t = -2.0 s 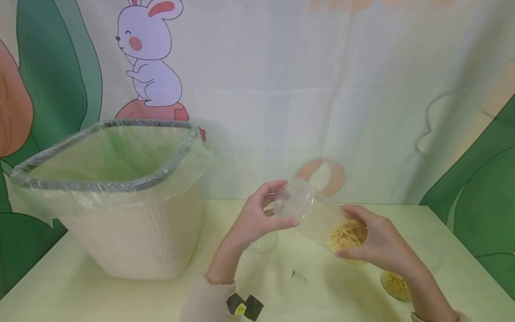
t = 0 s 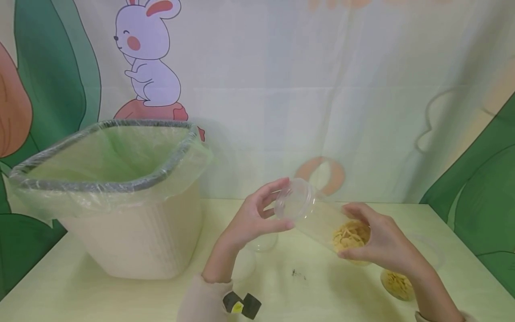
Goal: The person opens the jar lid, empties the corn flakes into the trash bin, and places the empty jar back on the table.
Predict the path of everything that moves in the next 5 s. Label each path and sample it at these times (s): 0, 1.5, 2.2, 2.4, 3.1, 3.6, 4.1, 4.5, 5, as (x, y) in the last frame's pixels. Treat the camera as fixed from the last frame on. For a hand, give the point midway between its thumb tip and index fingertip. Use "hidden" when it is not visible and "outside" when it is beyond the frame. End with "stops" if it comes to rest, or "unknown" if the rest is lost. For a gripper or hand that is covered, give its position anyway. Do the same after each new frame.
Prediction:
tall clear plastic jar: (327, 222) (342, 207) (352, 204) (353, 203) (354, 202) (353, 203) stops
clear round plastic lid: (294, 200) (283, 198) (293, 207) (296, 211) (310, 226) (312, 235) (313, 240) (311, 246) (310, 249)
yellow corn flakes: (351, 238) (366, 231) (374, 227) stops
left hand: (288, 198) (280, 195) (288, 203) (292, 206) (304, 220) (308, 229) (308, 234) (308, 237) (307, 240)
right hand: (333, 225) (348, 215) (358, 208) (358, 207) (361, 208) (359, 208) stops

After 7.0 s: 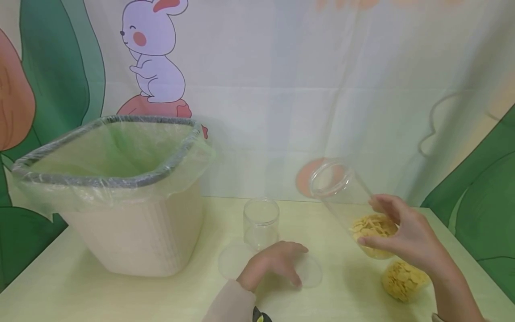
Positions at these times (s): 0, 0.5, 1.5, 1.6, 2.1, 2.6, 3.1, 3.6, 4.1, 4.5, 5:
tall clear plastic jar: (353, 208) (353, 209) (353, 209) (353, 208) (352, 209) (349, 209) (349, 210) (347, 211) (346, 211) (345, 211) (342, 211)
yellow corn flakes: (375, 231) (374, 231) (374, 232) (374, 232) (373, 233) (372, 233) (371, 233) (369, 234) stops
left hand: (300, 259) (301, 262) (305, 246) (304, 243) (304, 236) (299, 225) (292, 214) (280, 202) (267, 192) (251, 186) (219, 179)

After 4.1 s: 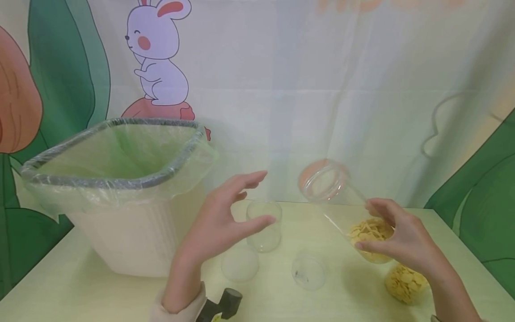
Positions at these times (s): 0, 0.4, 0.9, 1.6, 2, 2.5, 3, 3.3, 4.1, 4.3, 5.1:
tall clear plastic jar: (349, 212) (348, 212) (344, 212) (329, 210) (320, 208) (308, 201) (299, 192) (291, 185) (267, 169) (259, 164) (228, 142)
yellow corn flakes: (371, 236) (371, 237) (368, 236) (354, 233) (347, 230) (334, 222) (326, 214) (319, 207) (294, 190) (287, 185) (260, 165)
left hand: (270, 193) (254, 187) (222, 180) (158, 176) (114, 176) (64, 174) (44, 171) (47, 170) (62, 164) stops

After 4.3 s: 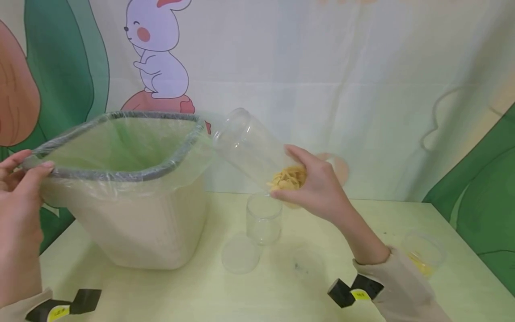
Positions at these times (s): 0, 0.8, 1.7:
tall clear plastic jar: (261, 158) (230, 137) (196, 123)
yellow corn flakes: (288, 180) (261, 159) (230, 143)
right hand: (277, 169) (250, 151) (224, 135)

